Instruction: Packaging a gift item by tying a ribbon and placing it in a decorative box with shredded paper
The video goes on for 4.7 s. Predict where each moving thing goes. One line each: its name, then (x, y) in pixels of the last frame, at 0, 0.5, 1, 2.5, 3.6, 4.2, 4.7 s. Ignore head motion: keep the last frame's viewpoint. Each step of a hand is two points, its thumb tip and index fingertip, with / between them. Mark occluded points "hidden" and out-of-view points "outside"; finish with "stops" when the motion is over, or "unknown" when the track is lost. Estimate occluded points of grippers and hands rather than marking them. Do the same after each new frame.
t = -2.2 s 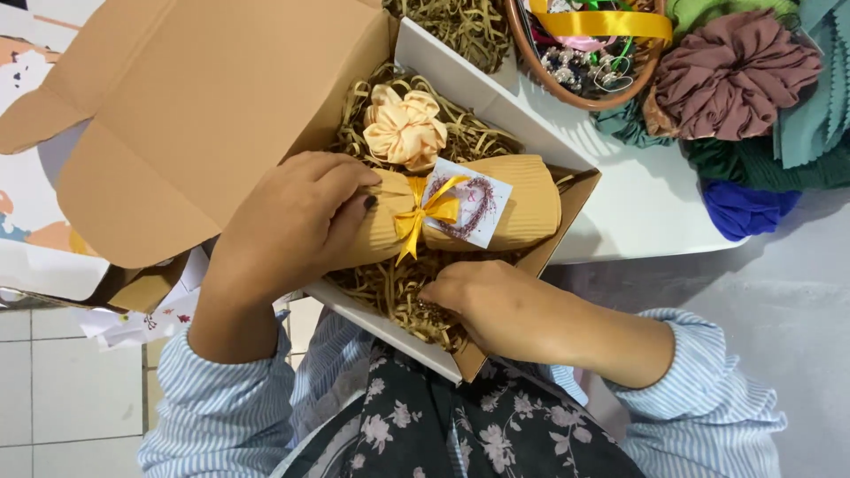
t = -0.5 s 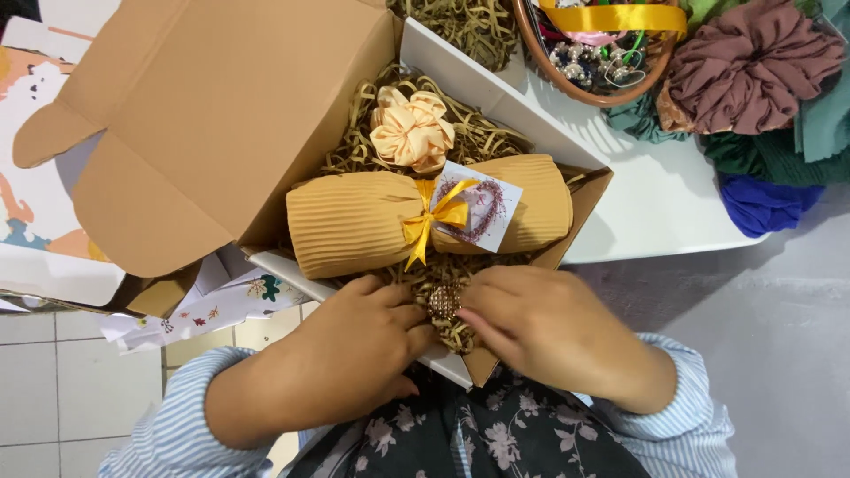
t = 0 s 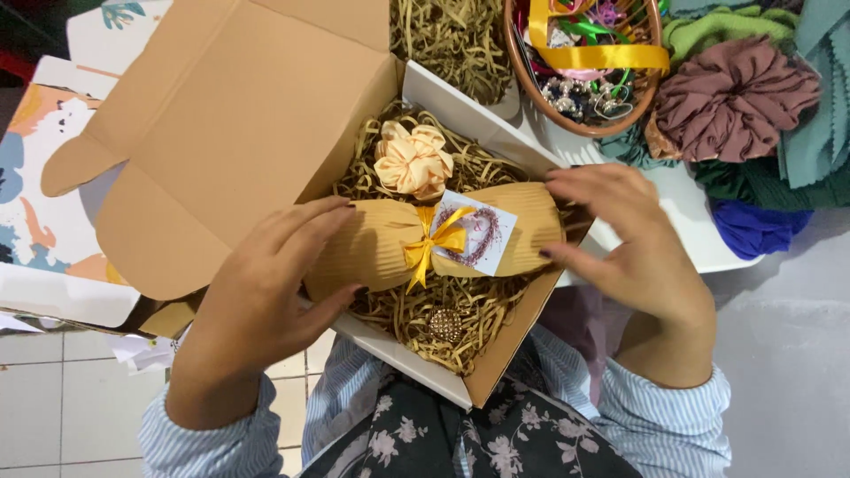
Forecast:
rolled mustard fabric with ribbon bow: (432, 240) (429, 236) (411, 243) stops
cream satin scrunchie: (413, 159) (413, 159) (413, 159) (413, 159) (447, 171) (454, 176) (461, 178)
round gold beaded brooch: (445, 324) (445, 324) (445, 324) (445, 324) (445, 324) (363, 292) hidden
left hand: (357, 290)/(356, 221) (325, 265)/(368, 217) (229, 360)/(159, 339) (260, 44)/(267, 28) (341, 262)/(335, 210) (347, 282)/(356, 260) (357, 279)/(363, 275)
right hand: (543, 251)/(546, 188) (541, 247)/(506, 204) (577, 197)/(575, 176) (551, 302)/(561, 278) (457, 196)/(460, 163) (497, 194)/(470, 163) (512, 218)/(506, 199)

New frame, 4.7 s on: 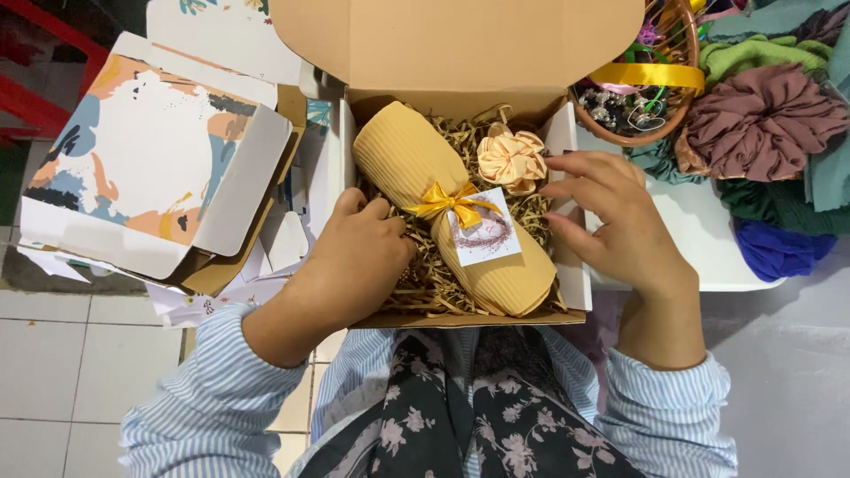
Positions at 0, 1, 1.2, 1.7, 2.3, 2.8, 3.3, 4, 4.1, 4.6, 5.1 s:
small card with heart print: (482, 227) (486, 223) (486, 219) (510, 177) (472, 149) (441, 149) (429, 161) (426, 169) (430, 169) stops
left hand: (391, 258)/(396, 255) (450, 289)/(462, 264) (439, 262)/(458, 244) (441, 217)/(447, 206) (434, 214)/(434, 207) (400, 157)/(398, 132) (409, 171)/(418, 111) (409, 179)/(414, 129) (409, 178)/(416, 130) (402, 175)/(419, 129) (408, 176)/(427, 135)
right hand: (544, 211)/(541, 193) (498, 239)/(502, 192) (500, 233)/(500, 184) (536, 170)/(510, 143) (486, 133)/(469, 112) (458, 142)/(449, 126) (461, 152)/(453, 130) (469, 184)/(463, 181) (467, 183)/(462, 177) (453, 208)/(450, 199) (449, 214)/(445, 210)

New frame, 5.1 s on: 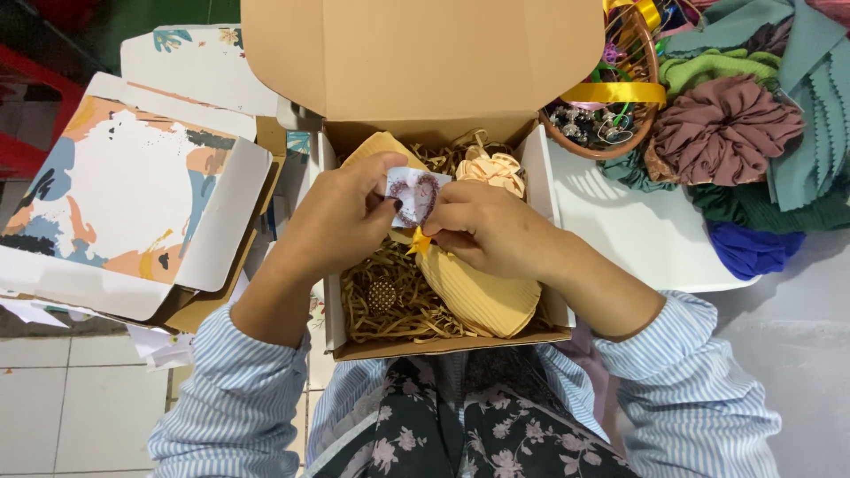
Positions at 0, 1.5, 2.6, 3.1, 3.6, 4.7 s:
left hand: (391, 203)/(407, 162) (387, 211)/(400, 166) (328, 231)/(308, 174) (341, 241)/(322, 178) (341, 243)/(321, 184) (346, 251)/(324, 188)
right hand: (433, 238)/(429, 234) (452, 209)/(462, 211) (551, 234)/(563, 182) (564, 230)/(566, 188) (561, 234)/(560, 194) (558, 237)/(556, 196)

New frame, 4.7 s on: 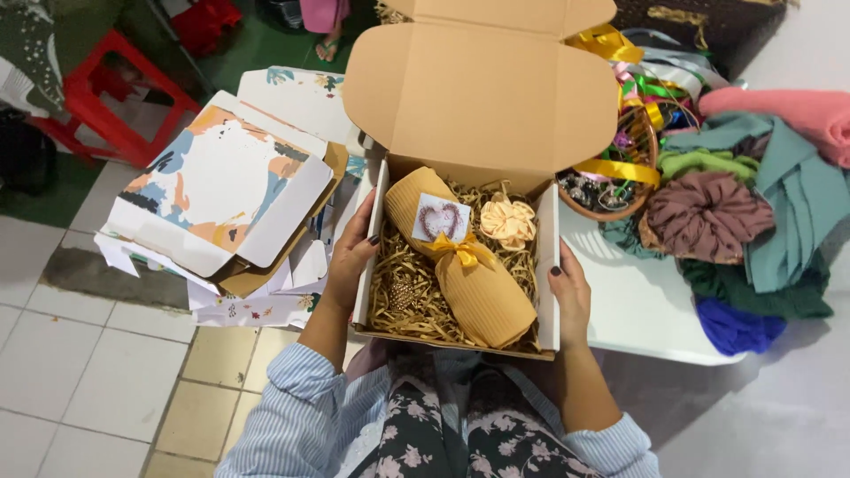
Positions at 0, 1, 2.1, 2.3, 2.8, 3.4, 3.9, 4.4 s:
left hand: (378, 243)/(373, 195) (381, 245)/(376, 197) (381, 242)/(376, 196) (382, 242)/(376, 196) (382, 243)/(368, 185) (377, 183)/(366, 149) (366, 113)/(365, 97) (368, 132)/(359, 135)
right hand: (553, 273)/(558, 241) (513, 225)/(520, 209) (421, 329)/(416, 338) (434, 315)/(421, 313) (522, 341)/(494, 285) (578, 238)/(576, 214) (600, 136)/(612, 102) (594, 149)/(611, 140)

